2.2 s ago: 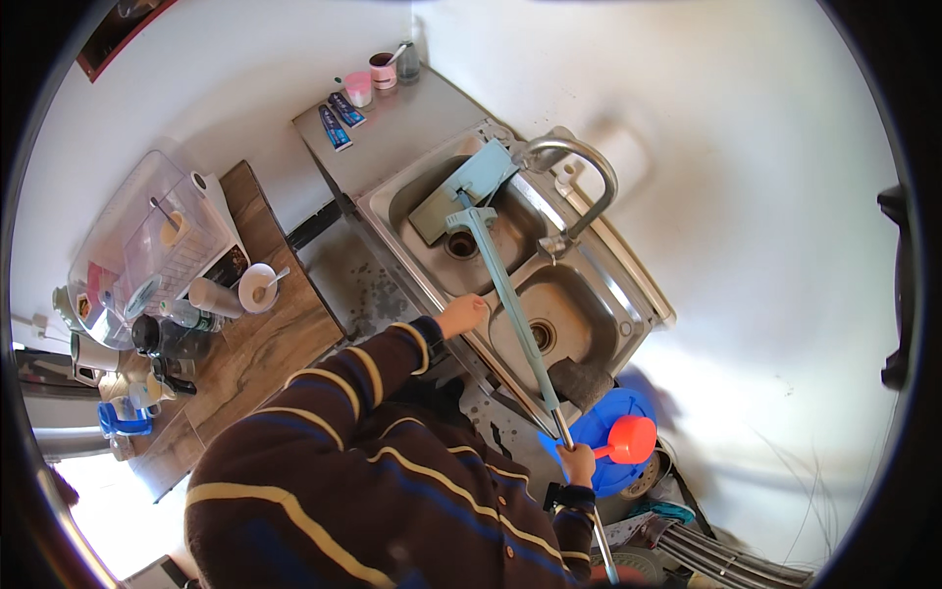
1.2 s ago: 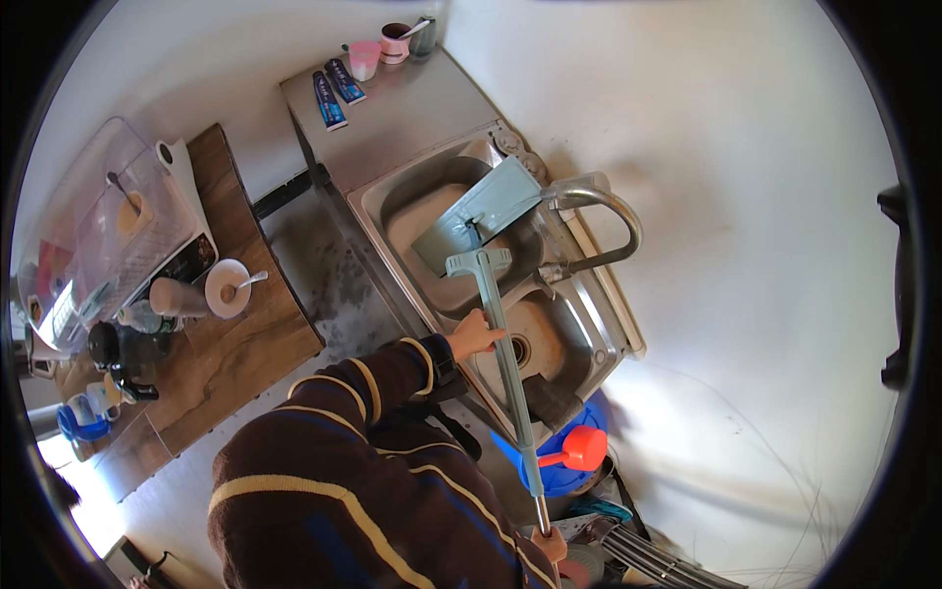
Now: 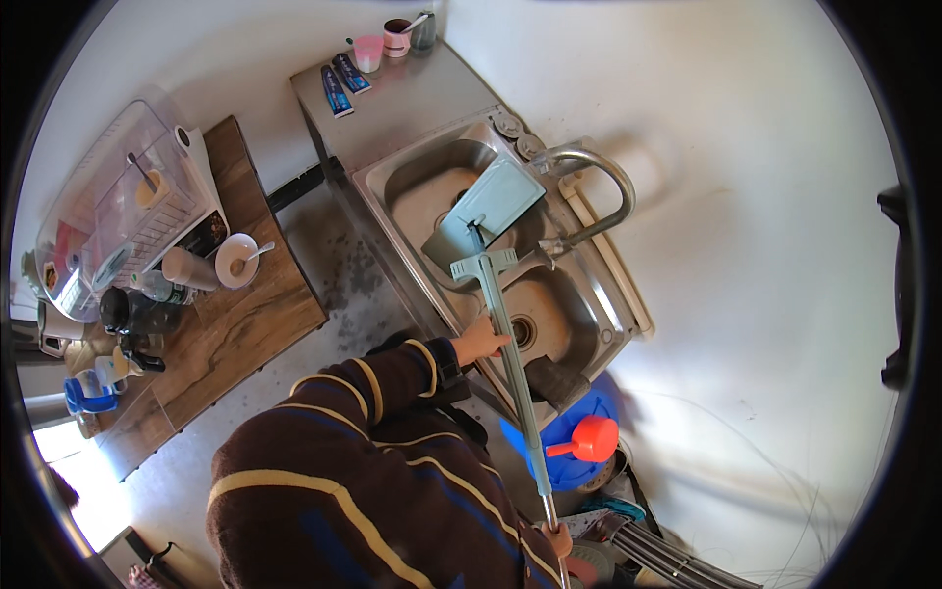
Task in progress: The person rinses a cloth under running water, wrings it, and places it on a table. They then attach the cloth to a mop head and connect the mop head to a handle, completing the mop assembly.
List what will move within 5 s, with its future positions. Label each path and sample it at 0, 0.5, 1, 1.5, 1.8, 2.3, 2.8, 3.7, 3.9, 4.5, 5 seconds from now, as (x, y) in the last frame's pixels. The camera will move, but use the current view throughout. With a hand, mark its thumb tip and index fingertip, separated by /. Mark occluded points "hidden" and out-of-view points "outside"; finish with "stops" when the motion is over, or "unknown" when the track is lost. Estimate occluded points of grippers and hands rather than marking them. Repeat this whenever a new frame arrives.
light blue flat mop: (492, 292) (490, 268) (492, 244) (489, 237) (476, 234) (476, 231) (467, 225) (448, 267) (450, 275) (453, 242) (411, 176)
left hand: (510, 336)/(504, 328) (509, 305)/(498, 298) (503, 290)/(508, 284) (505, 291)/(501, 289) (503, 286)/(488, 283) (496, 282)/(488, 275) (488, 289)/(485, 276) (481, 343)/(472, 329) (487, 358)/(477, 343) (511, 337)/(510, 337) (465, 267)/(465, 274)
right hand: (548, 526)/(552, 534) (547, 508)/(553, 518) (526, 504)/(534, 514) (519, 492)/(528, 500) (523, 497)/(534, 504) (521, 484)/(530, 496) (517, 489)/(527, 500) (509, 514)/(516, 518) (510, 509)/(520, 507) (545, 493)/(554, 491) (505, 445)/(514, 432)

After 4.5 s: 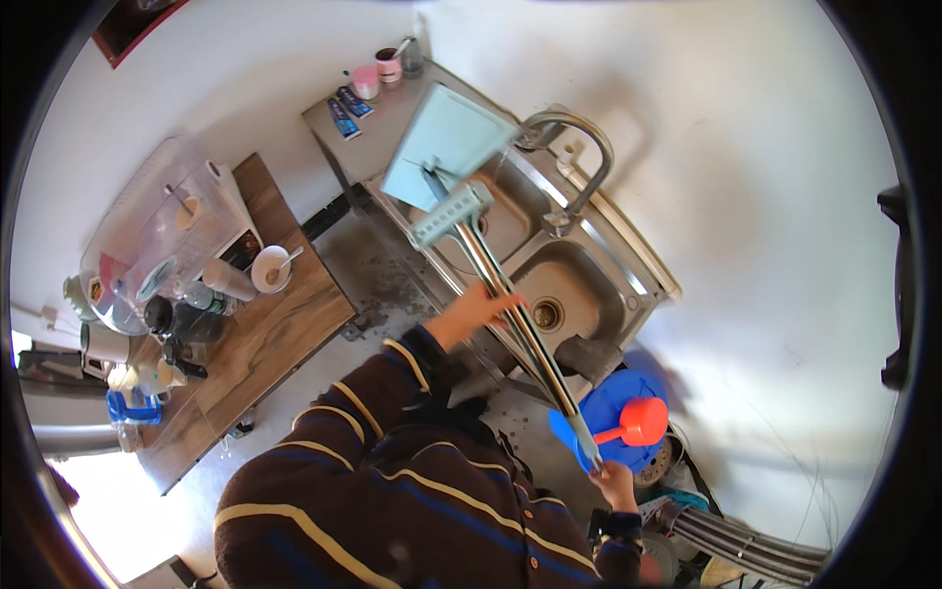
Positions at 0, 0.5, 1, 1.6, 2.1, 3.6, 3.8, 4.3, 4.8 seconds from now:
light blue flat mop: (459, 224) (412, 171) (416, 229) (437, 248) (529, 282) (667, 471) (662, 490) (653, 507) (643, 518)
gray mop cloth pad: (589, 358) (589, 358) (589, 358) (589, 358) (589, 358) (589, 358) (589, 358) (592, 354) (618, 369)
left hand: (519, 294)/(521, 298) (467, 236)/(470, 244) (471, 290)/(471, 293) (481, 307)/(481, 311) (535, 360)/(532, 355) (574, 433)/(586, 429) (567, 365)/(572, 353) (575, 401)/(605, 377) (620, 374)/(618, 372)
right hand: (589, 474)/(599, 472) (541, 425)/(550, 412) (540, 251)/(547, 230) (552, 225)/(552, 228) (642, 280)/(596, 296) (678, 565)/(689, 548) (661, 588)/(674, 576) outside outside

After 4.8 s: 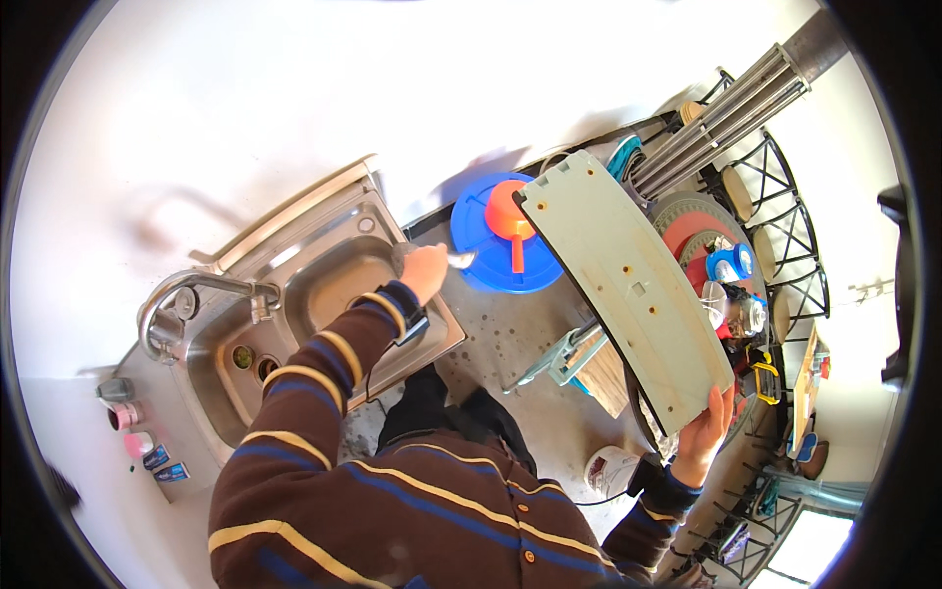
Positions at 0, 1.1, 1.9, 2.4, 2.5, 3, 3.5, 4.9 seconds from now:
light blue flat mop: (618, 302) (688, 339) (690, 340) (681, 358) (676, 358) (676, 361) (674, 360) (666, 346)
gray mop cloth pad: (436, 261) (609, 265) (665, 278) (655, 302) (657, 307) (657, 308) (643, 312) (689, 284)
left hand: (442, 258)/(440, 258) (618, 253)/(600, 210) (675, 277)/(672, 236) (677, 271)/(667, 246) (681, 272)/(669, 251) (691, 263)/(677, 251) (706, 252)/(686, 238) (711, 282)/(708, 191)
right hand: (718, 391)/(720, 360) (721, 437)/(741, 413) (685, 442)/(700, 419) (668, 459)/(689, 433) (665, 461)/(685, 435) (661, 465)/(680, 441) (658, 457)/(680, 431) (648, 428)/(670, 402)

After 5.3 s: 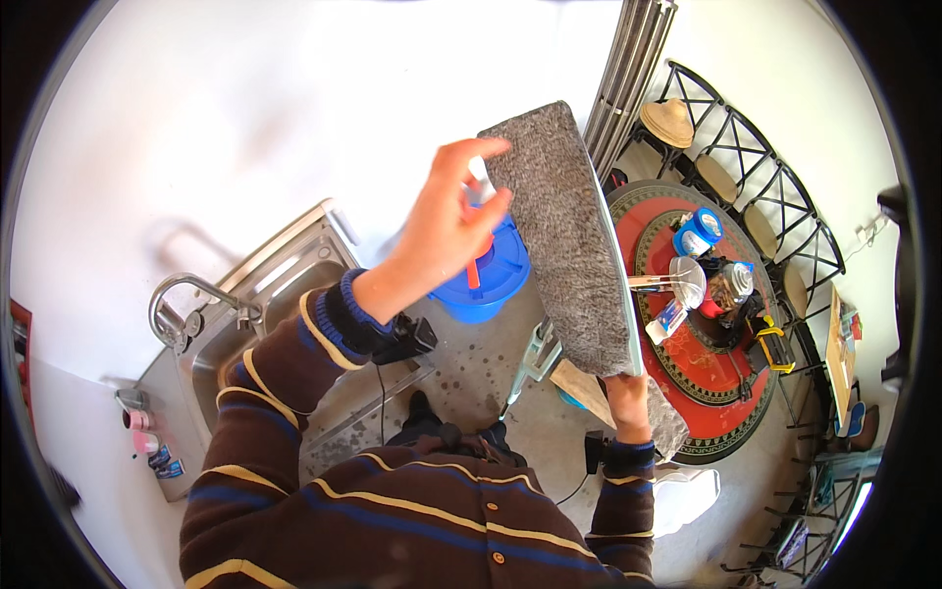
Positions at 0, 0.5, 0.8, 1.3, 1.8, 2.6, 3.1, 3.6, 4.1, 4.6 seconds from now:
light blue flat mop: (567, 294) (593, 328) (583, 321) (562, 303) (567, 309) (550, 314) (562, 309) (554, 273) (543, 274) (539, 275)
gray mop cloth pad: (567, 236) (617, 244) (620, 248) (616, 281) (632, 283) (604, 292) (535, 279) (544, 242) (530, 252) (525, 248)
left hand: (505, 202)/(499, 142) (554, 210)/(554, 181) (566, 262)/(600, 174) (554, 344)/(629, 171) (560, 347)/(622, 168) (558, 375)/(625, 182) (524, 306)/(492, 155) (497, 297)/(506, 250) (486, 252)/(489, 249) (483, 255)/(488, 246)
right hand: (601, 368)/(611, 336) (661, 354)/(687, 329) (658, 338)/(670, 320) (644, 325)/(657, 316) (691, 305)/(687, 295) (654, 299)/(652, 286) (633, 306)/(632, 292) (630, 314)/(636, 304) (616, 335)/(617, 339) (617, 330)/(615, 325)

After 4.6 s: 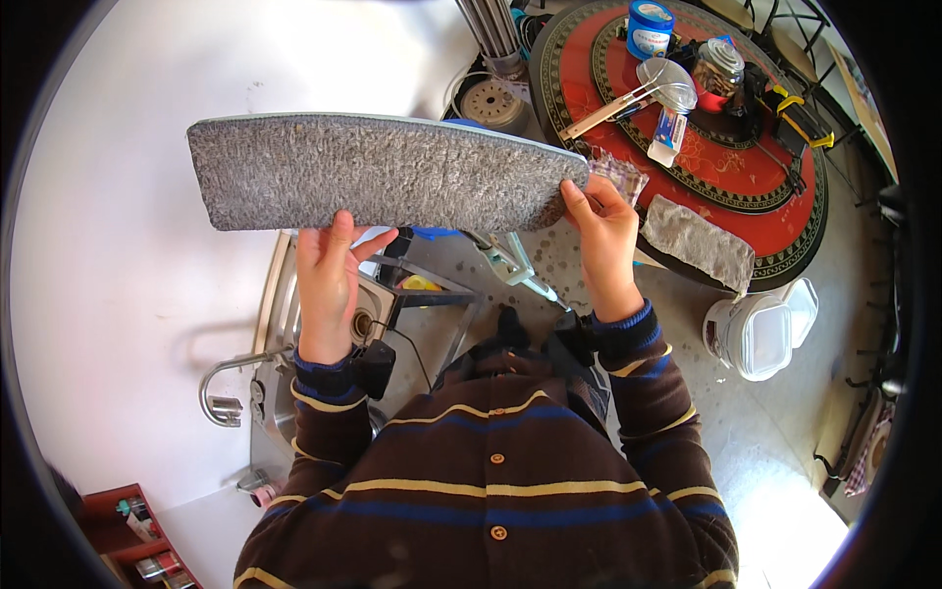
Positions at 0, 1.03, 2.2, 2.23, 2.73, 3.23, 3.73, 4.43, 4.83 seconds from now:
light blue flat mop: (419, 188) (452, 176) (535, 119) (538, 119) (542, 122) (542, 108) (536, 115) (525, 129) (512, 135)
gray mop cloth pad: (383, 174) (435, 132) (536, 69) (539, 70) (545, 79) (541, 67) (533, 81) (527, 103) (464, 124)
left hand: (341, 214)/(348, 199) (364, 111)/(369, 92) (491, 211)/(474, 212) (492, 212)/(476, 213) (505, 224)/(488, 230) (514, 226)/(502, 195) (511, 225)/(495, 197) (455, 134)/(418, 87) (418, 127)/(398, 91)
right hand: (569, 187)/(567, 182) (551, 200)/(538, 198) (573, 187)/(555, 180) (575, 187)/(556, 180) (589, 192)/(568, 187) (585, 200)/(570, 190) (570, 241)/(574, 206) (580, 292)/(584, 259) (579, 301)/(577, 250)

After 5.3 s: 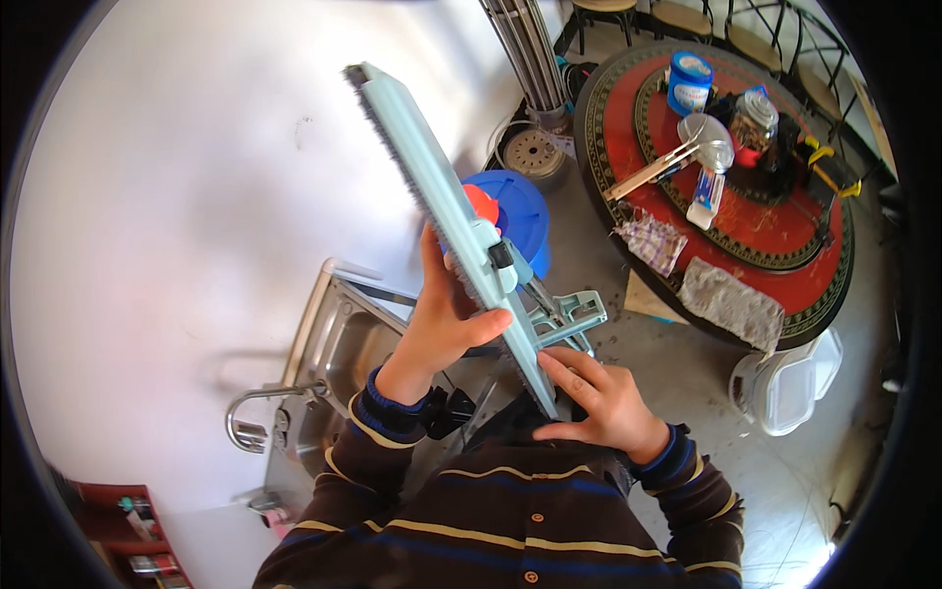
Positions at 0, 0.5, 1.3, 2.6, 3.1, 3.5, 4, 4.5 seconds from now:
light blue flat mop: (486, 258) (445, 286) (428, 264) (505, 262) (480, 205) (464, 189) (467, 207) (496, 249)
gray mop cloth pad: (430, 221) (314, 252) (353, 266) (401, 223) (374, 188) (355, 181) (376, 162) (405, 188)
left hand: (510, 316)/(455, 207) (470, 360)/(487, 233) (332, 278)/(432, 217) (436, 302)/(445, 287) (413, 203)/(419, 187) (395, 192)/(399, 173) (410, 215)/(410, 199) (420, 248)/(436, 224)
right hand: (552, 415)/(554, 363) (574, 355)/(576, 331) (590, 374)/(604, 368) (643, 386)/(651, 373) (643, 363)/(655, 354) (638, 356)/(654, 339) (663, 359)/(674, 349) (685, 371)/(694, 362)

